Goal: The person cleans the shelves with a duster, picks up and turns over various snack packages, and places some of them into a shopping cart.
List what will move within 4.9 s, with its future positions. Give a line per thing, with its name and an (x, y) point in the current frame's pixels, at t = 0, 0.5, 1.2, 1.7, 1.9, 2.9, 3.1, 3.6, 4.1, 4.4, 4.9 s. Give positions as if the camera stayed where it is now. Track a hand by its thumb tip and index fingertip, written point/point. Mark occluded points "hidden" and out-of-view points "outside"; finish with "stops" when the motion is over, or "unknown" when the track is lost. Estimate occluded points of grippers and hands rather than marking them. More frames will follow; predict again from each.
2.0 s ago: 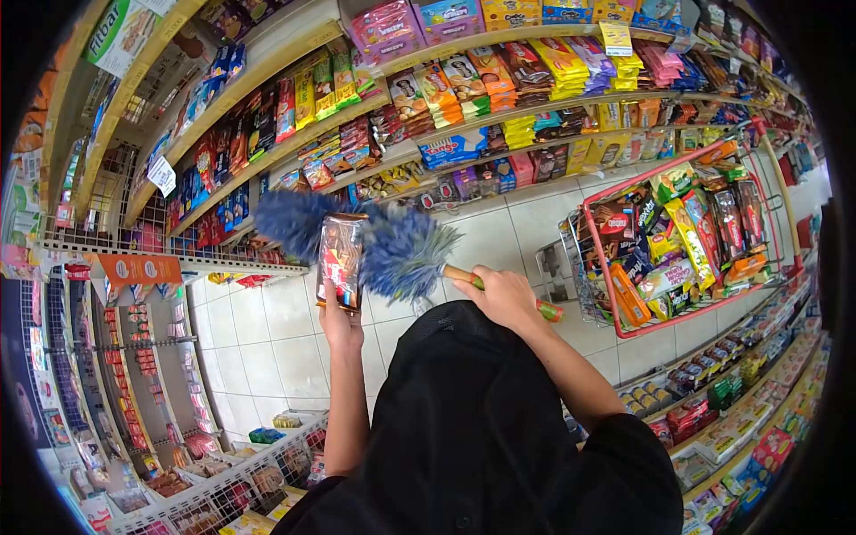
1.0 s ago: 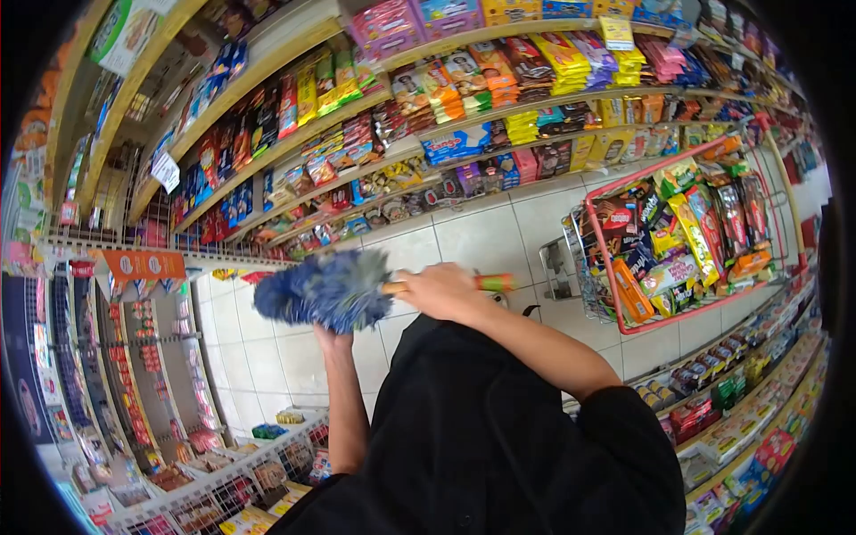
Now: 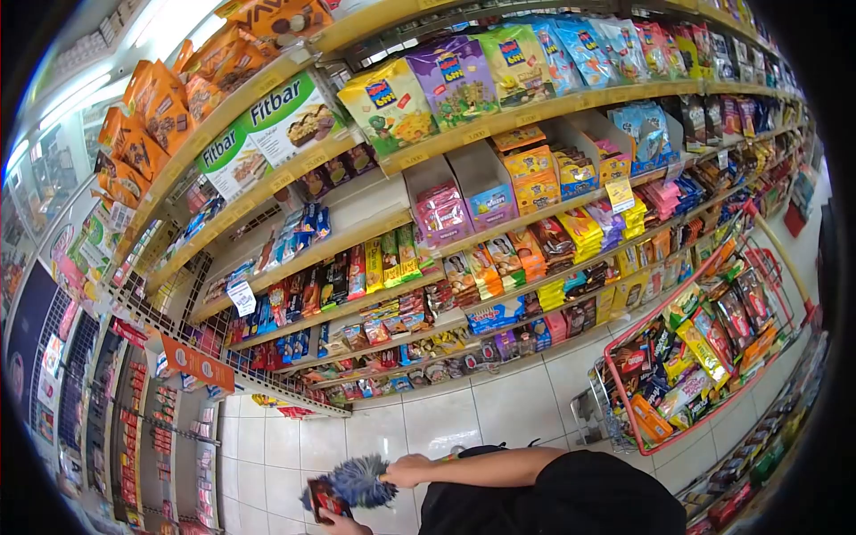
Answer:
blue feather duster: (356, 483) (332, 443) (368, 418) (399, 385) (396, 423) (662, 329) (676, 321) (672, 320) (668, 313) stops
small brown Nabati wafer pack: (328, 499) (310, 459) (343, 454) (370, 450) (406, 453) (450, 409) (467, 393) (459, 390) (519, 309) (550, 251) (553, 236)
left hand: (321, 503)/(311, 509) (322, 468)/(324, 458) (329, 452)/(344, 429) (359, 452)/(375, 443) (386, 447)/(401, 448) (436, 413)/(440, 414) (455, 399)/(459, 399) (451, 397)/(453, 397) (504, 323)/(508, 320) (487, 293)/(493, 293) (492, 291)/(497, 294)
right hand: (385, 481)/(394, 481) (411, 459)/(409, 446) (431, 450)/(428, 435) (466, 421)/(467, 405) (466, 424)/(465, 411) (682, 416)/(690, 414) (692, 407)/(700, 402) (691, 375)/(703, 371) (527, 318)/(531, 315) (559, 246)/(568, 247) (550, 239)/(567, 247)

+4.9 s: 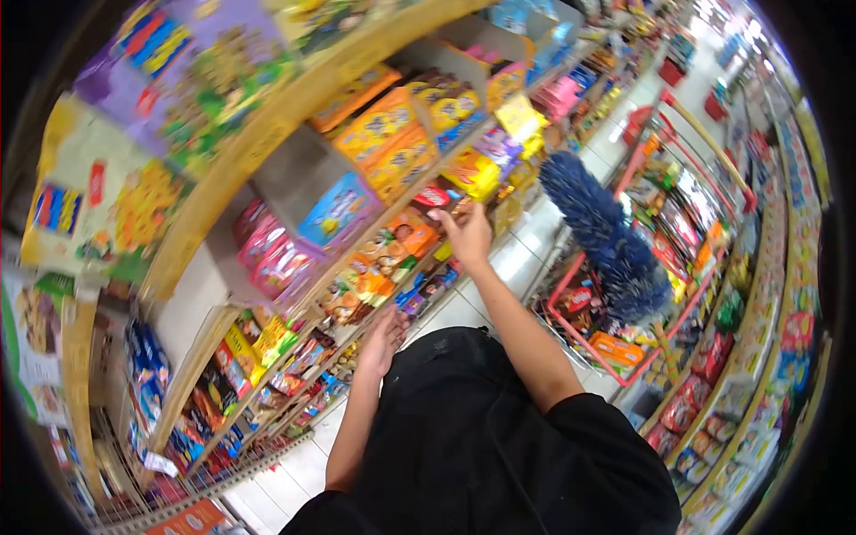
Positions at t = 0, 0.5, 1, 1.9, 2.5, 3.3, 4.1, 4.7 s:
blue feather duster: (609, 243) (608, 249) (660, 239) (654, 354) (642, 407) (740, 303) (382, 473) (374, 508)
large brown Nabati wafer pack: (677, 226) (677, 226) (676, 232) (673, 243) (650, 274) (538, 338) (418, 503) (396, 505)
left hand: (390, 312)/(396, 307) (497, 311)/(497, 308) (591, 304)/(585, 297) (667, 254)/(683, 241) (665, 313)/(649, 270) (510, 343)/(548, 322) (386, 505)/(391, 489) (369, 524)/(371, 506)
right hand: (439, 214)/(464, 213) (659, 346)/(676, 334) (679, 355)/(680, 359) (590, 458)/(586, 463) (616, 438)/(606, 447) (697, 387)/(688, 386) (450, 495)/(468, 479) (444, 522)/(461, 505)

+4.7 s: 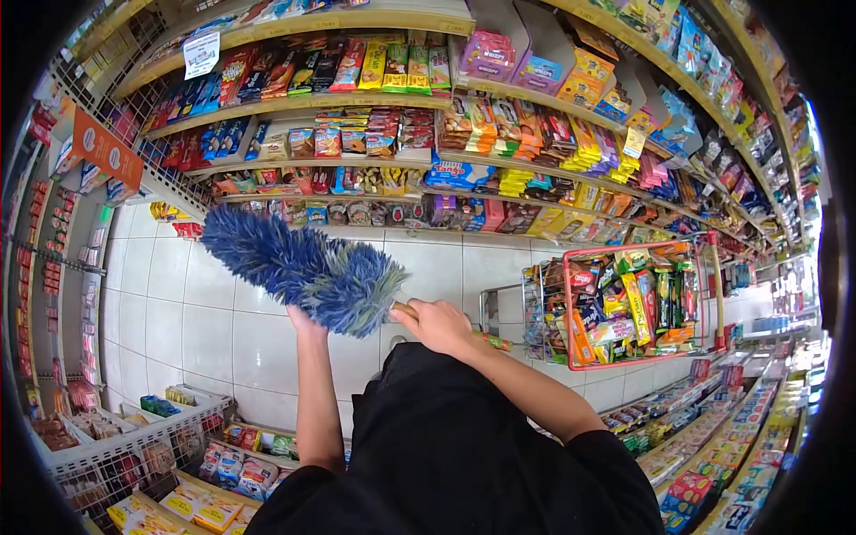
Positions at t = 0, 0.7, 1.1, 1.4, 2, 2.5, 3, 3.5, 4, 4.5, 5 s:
blue feather duster: (310, 272) (336, 250) (335, 248) (351, 276) (326, 277) (306, 282) (291, 299) (335, 269) (492, 263) (435, 255) (470, 245)
large brown Nabati wafer pack: (336, 284) (313, 264) (325, 295) (335, 319) (323, 343) (287, 324) (266, 317) (341, 299) (436, 275) (397, 257) (450, 300)
left hand: (291, 279)/(315, 263) (314, 275)/(339, 265) (333, 282)/(362, 267) (305, 295)/(339, 281) (320, 321)/(321, 314) (264, 307)/(280, 295) (243, 316)/(261, 301) (327, 264)/(359, 248) (420, 251)/(437, 253) (376, 244)/(404, 235) (447, 290)/(457, 288)
right hand: (396, 311)/(416, 318) (417, 311)/(434, 322) (395, 314)/(411, 317) (411, 317)/(428, 320) (393, 315)/(407, 319) (377, 321)/(391, 323) (380, 334)/(395, 336) (427, 336)/(440, 335) (533, 344)/(539, 354) (491, 350)/(504, 353) (537, 336)/(548, 339)

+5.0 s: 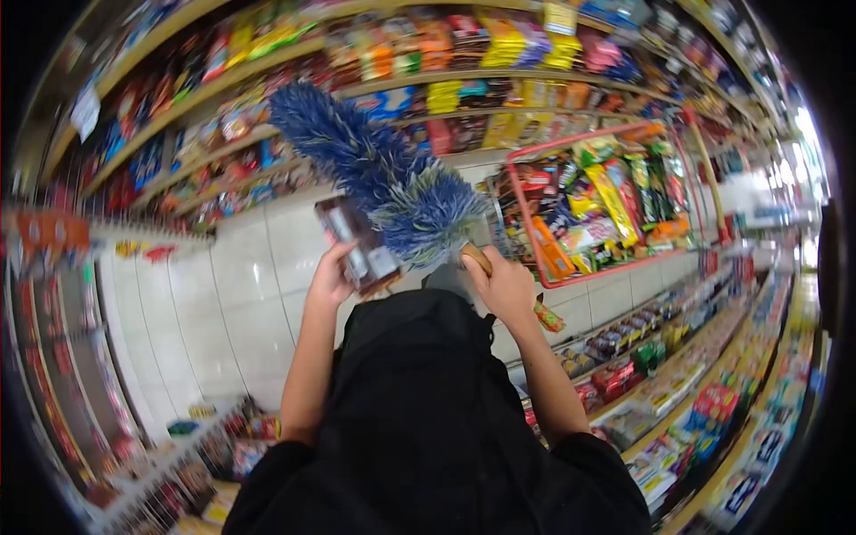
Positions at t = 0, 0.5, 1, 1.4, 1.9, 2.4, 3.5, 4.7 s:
blue feather duster: (385, 177) (554, 167) (562, 146) stops
large brown Nabati wafer pack: (358, 245) (410, 178) (508, 81) (541, 49) (642, 46) (606, 37) (605, 46) (618, 43)
left hand: (350, 235)/(366, 229) (391, 178)/(394, 179) (476, 98)/(477, 95) (481, 92)/(485, 53) (340, 215)/(333, 211) (354, 223)/(341, 228) (572, 83)/(557, 74) (590, 68)/(591, 58)
right hand: (469, 262)/(487, 262) (586, 253)/(593, 252) (603, 172)/(606, 172) (535, 93)/(524, 91) (626, 73)/(638, 75) (601, 54)/(605, 62) (591, 43)/(586, 36) (610, 65)/(614, 64)

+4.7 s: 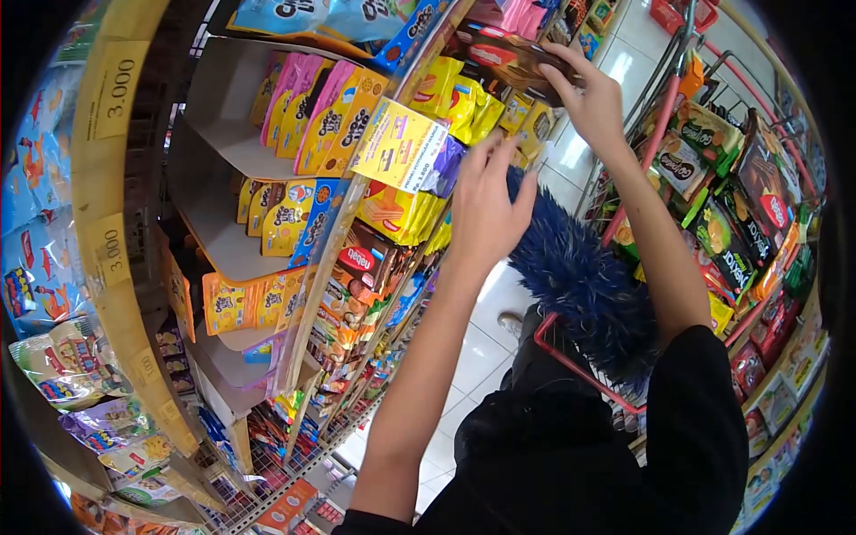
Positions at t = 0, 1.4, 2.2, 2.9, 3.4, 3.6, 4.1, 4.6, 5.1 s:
blue feather duster: (582, 281) (582, 281) (710, 289) (694, 432) (689, 454) (738, 428) (604, 324) (438, 394) (407, 407)
large brown Nabati wafer pack: (515, 60) (494, 110) hidden hidden hidden hidden hidden hidden hidden
small brown Nabati wafer pack: (576, 323) (576, 323) (576, 323) (583, 311) (589, 325) (603, 340) (495, 402) (430, 470) (392, 477)
left hand: (531, 173)/(513, 137) (489, 414)/(477, 390) (499, 450)/(498, 440) (605, 334)/(613, 313) (592, 342)/(598, 336) (589, 370)/(587, 357) (466, 454)/(480, 430) (412, 501)/(411, 486) (360, 494)/(361, 488)
right hand: (546, 69)/(549, 50) (669, 407)/(692, 400) (671, 448)/(674, 443) (637, 472)/(641, 472) (643, 466)/(645, 463) (682, 451)/(685, 445) (639, 465)/(643, 454) (533, 484)/(550, 479) (474, 492)/(491, 489)

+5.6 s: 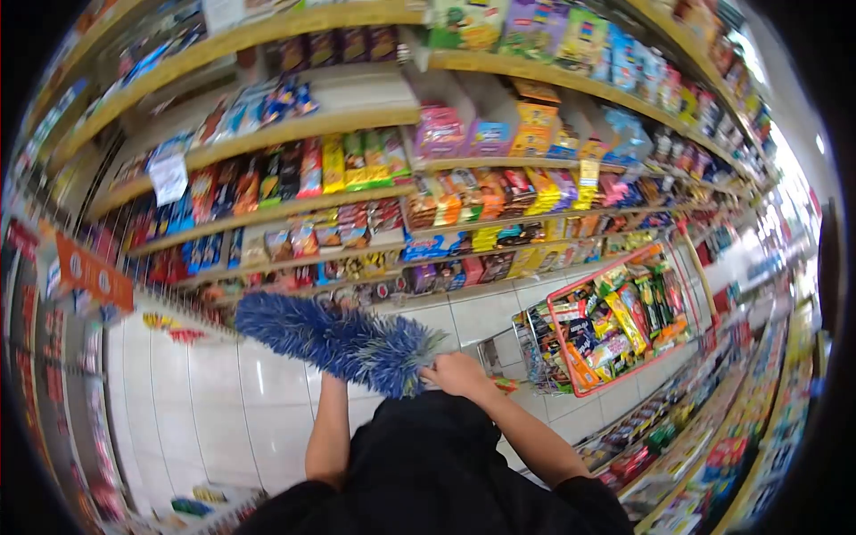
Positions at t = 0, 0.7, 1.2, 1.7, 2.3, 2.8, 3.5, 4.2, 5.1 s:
blue feather duster: (348, 344) (384, 322) (434, 322) (384, 325) (394, 357) (429, 331) (442, 325) (442, 319) (432, 346)
small brown Nabati wafer pack: (370, 333) (355, 344) (400, 333) (350, 355) (393, 397) (421, 391) (452, 376) (439, 358) (425, 388)
left hand: (320, 323)/(342, 312) (342, 318)/(362, 313) (403, 299)/(427, 289) (331, 319)/(348, 300) (369, 361)/(387, 361) (403, 363)/(420, 376) (441, 354)/(442, 339) (444, 371)/(437, 348) (407, 359)/(429, 359)
right hand: (422, 368)/(439, 370) (447, 376)/(463, 384) (498, 398)/(506, 407) (473, 366)/(479, 368) (505, 370)/(510, 368) (514, 362)/(521, 361) (526, 370)/(534, 371) (524, 375)/(530, 376) (522, 383)/(528, 381)

